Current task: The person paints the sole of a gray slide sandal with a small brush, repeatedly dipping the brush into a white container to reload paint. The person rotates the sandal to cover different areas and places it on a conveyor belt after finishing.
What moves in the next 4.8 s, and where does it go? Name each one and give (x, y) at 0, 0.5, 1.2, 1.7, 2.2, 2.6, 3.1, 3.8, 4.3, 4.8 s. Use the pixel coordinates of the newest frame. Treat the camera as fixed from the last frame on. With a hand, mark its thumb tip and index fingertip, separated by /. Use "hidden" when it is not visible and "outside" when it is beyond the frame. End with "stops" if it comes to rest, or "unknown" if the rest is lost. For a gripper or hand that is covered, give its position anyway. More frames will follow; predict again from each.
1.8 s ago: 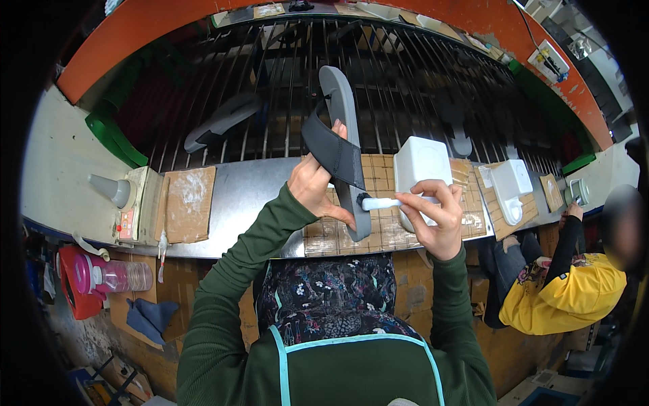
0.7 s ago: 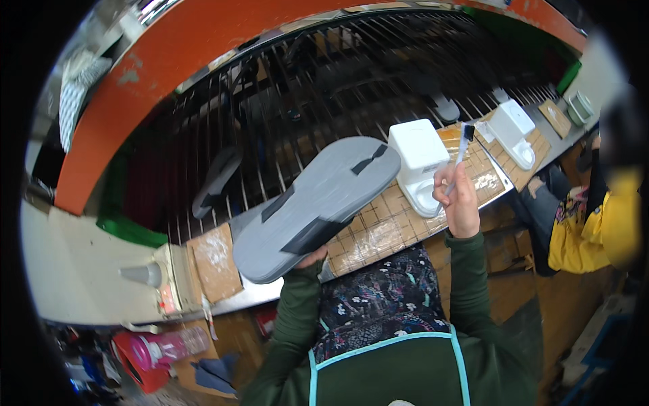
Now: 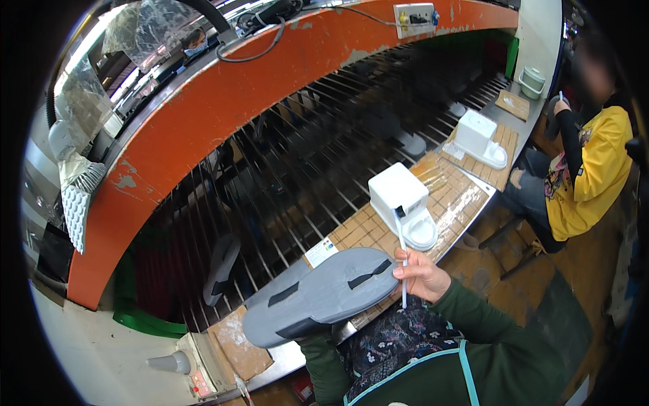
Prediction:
gray sandal with black strap: (320, 295) hidden hidden (265, 266) (265, 268) (263, 270) (264, 266) (283, 275) (294, 307) (330, 308)
small white brush with black bristles: (403, 254) (396, 255) (468, 204) (475, 205) (477, 207) (479, 206) (482, 210) (478, 201) (441, 227) (446, 229)
right hand: (395, 273)/(402, 257) (388, 280)/(387, 262) (472, 202)/(468, 208) (479, 205)/(469, 209) (479, 206)/(473, 207) (478, 206)/(474, 206) (481, 209)/(476, 209) (481, 202)/(473, 202) (451, 226)/(450, 221) (455, 229)/(454, 224)

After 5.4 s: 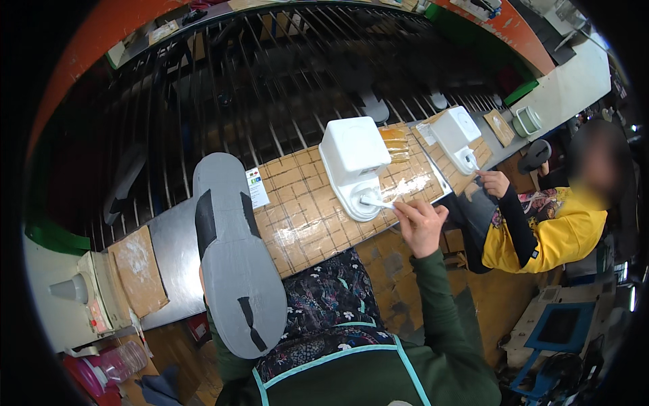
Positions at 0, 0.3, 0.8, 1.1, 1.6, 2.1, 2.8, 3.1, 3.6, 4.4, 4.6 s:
gray sandal with black strap: (236, 254) (232, 249) (234, 245) (239, 241) (256, 228) (251, 231) (276, 228) (283, 214) (281, 218) stops
small white brush with black bristles: (390, 206) (399, 200) (390, 205) (389, 202) (393, 210) (390, 202) (386, 206) (365, 196) (314, 206) (323, 187) (329, 178)
left hand: (216, 274)/(223, 247) (211, 266)/(220, 239) (208, 262)/(217, 231) (218, 258)/(220, 229) (237, 255)/(232, 218) (233, 249)/(230, 219) (262, 233)/(258, 215) (276, 234)/(267, 214) (283, 243)/(271, 235) (275, 249)/(265, 232) (276, 250)/(266, 232)
right hand: (398, 210)/(398, 203) (407, 206)/(406, 201) (396, 207)/(398, 205) (393, 205)/(396, 202) (398, 210)/(394, 215) (395, 206)/(398, 203) (388, 210)/(383, 207) (364, 209)/(370, 195) (322, 217)/(320, 207) (333, 194)/(332, 180) (335, 190)/(336, 176)

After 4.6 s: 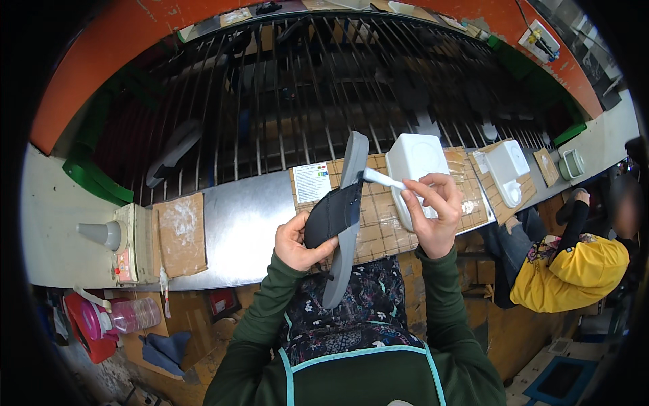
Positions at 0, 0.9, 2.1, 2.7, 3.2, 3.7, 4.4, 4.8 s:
gray sandal with black strap: (343, 216) (347, 216) (347, 208) (348, 202) (346, 199) (352, 198) (344, 200) (318, 175)
small white brush with black bristles: (398, 184) (397, 201) (393, 213) (390, 216) (386, 222) (397, 205) (386, 220) (390, 240)
left hand: (334, 240)/(327, 222) (338, 237)/(332, 221) (336, 222)/(330, 207) (338, 213)/(331, 198) (334, 207)/(329, 194) (336, 217)/(330, 185) (331, 217)/(324, 173) (325, 202)/(301, 177)
right hand: (401, 196)/(404, 183) (404, 208)/(405, 195) (400, 218)/(401, 205) (399, 220)/(401, 208) (396, 226)/(397, 214) (395, 216)/(398, 203) (392, 223)/(389, 210) (392, 247)/(390, 236)

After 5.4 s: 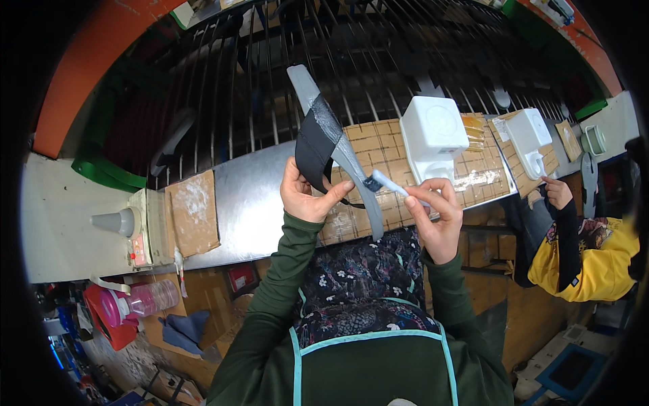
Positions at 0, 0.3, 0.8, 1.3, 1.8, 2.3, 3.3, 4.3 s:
gray sandal with black strap: (333, 149) (341, 150) (338, 144) (332, 135) (327, 120) (337, 121) (359, 117) (317, 130)
small white brush with black bristles: (400, 190) (404, 175) (404, 186) (405, 186) (406, 186) (411, 176) (417, 132) (365, 129)
left hand: (350, 184)/(319, 162) (357, 190)/(328, 161) (353, 182)/(323, 155) (346, 166)/(316, 143) (338, 144)/(311, 125) (337, 125)/(319, 117) (340, 100)/(343, 114) (292, 132)/(307, 114)
right hand: (407, 199)/(408, 187) (410, 186)/(413, 172) (413, 196)/(415, 181) unknown

